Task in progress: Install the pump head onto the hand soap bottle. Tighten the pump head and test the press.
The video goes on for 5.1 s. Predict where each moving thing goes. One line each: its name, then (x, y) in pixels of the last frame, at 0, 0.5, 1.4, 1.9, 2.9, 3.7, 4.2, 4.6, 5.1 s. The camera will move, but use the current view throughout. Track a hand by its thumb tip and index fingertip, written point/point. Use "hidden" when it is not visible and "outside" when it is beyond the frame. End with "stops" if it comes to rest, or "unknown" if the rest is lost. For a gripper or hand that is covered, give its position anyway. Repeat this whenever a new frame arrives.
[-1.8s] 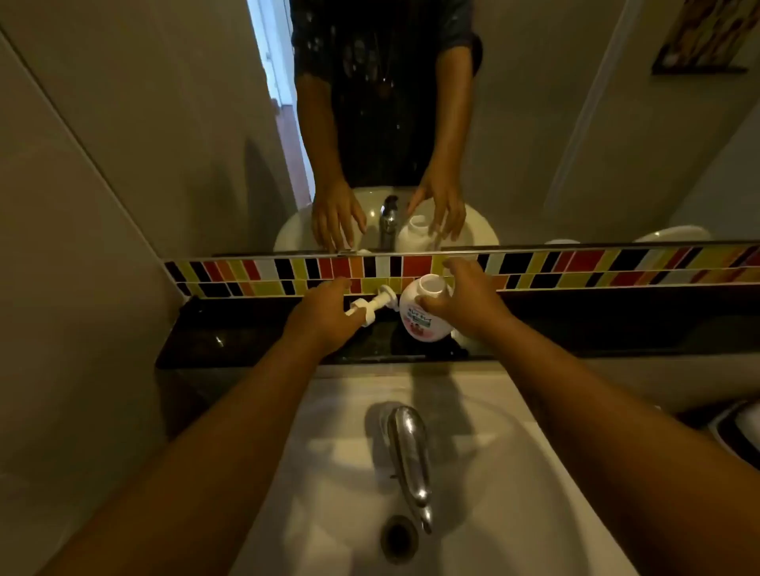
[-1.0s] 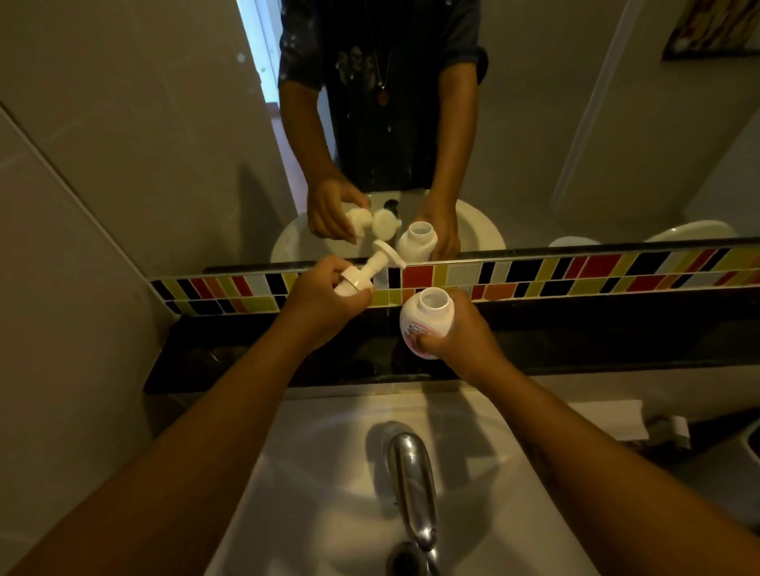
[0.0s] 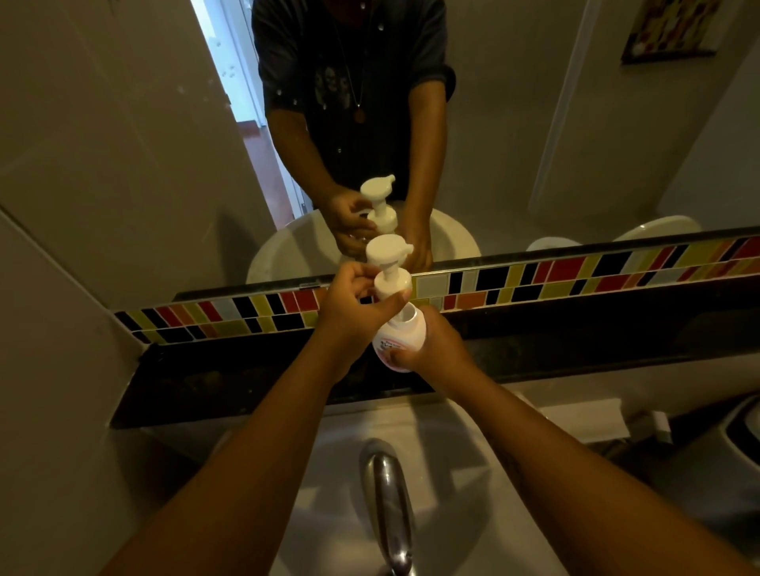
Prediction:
white soap pump head: (392, 272) (398, 281) (401, 297) (400, 298) (399, 295) (399, 297) (398, 297) (401, 297) (395, 288)
left hand: (407, 292)/(381, 269) (408, 307)/(391, 278) (416, 315)/(394, 281) (415, 317)/(387, 278) (415, 321)/(390, 280) (424, 317)/(389, 282) (412, 347)/(392, 303) (396, 351)/(385, 315) (392, 347)/(376, 312)
right hand: (379, 346)/(396, 319) (390, 352)/(409, 315) (393, 351)/(412, 313) (392, 352)/(410, 312) (393, 350)/(408, 310) (395, 349)/(407, 309) (400, 349)/(406, 294) (392, 323)/(386, 291) (395, 318)/(387, 286)

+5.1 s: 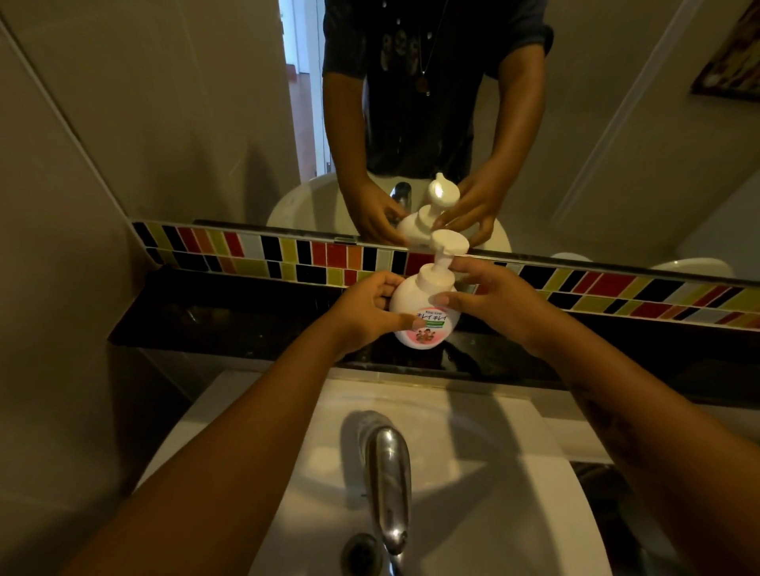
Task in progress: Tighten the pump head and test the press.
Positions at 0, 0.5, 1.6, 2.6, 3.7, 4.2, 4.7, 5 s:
white soap pump head: (442, 262) (441, 263) (441, 267) (428, 263) (419, 260) stops
white hand soap bottle with pink label: (425, 314) (413, 317) (418, 321) (413, 316) (409, 312) stops
left hand: (422, 323)/(412, 283) (412, 320)/(409, 285) (421, 323)/(416, 289) (429, 322)/(413, 282) (414, 329)/(408, 289) (411, 327)/(406, 287) stops
right hand: (435, 294)/(432, 259) (430, 287)/(428, 267) (431, 285)/(425, 270) (415, 284)/(425, 257) (419, 250)/(417, 225) (421, 257)/(410, 220) (419, 261)/(408, 225) (417, 268)/(405, 221)

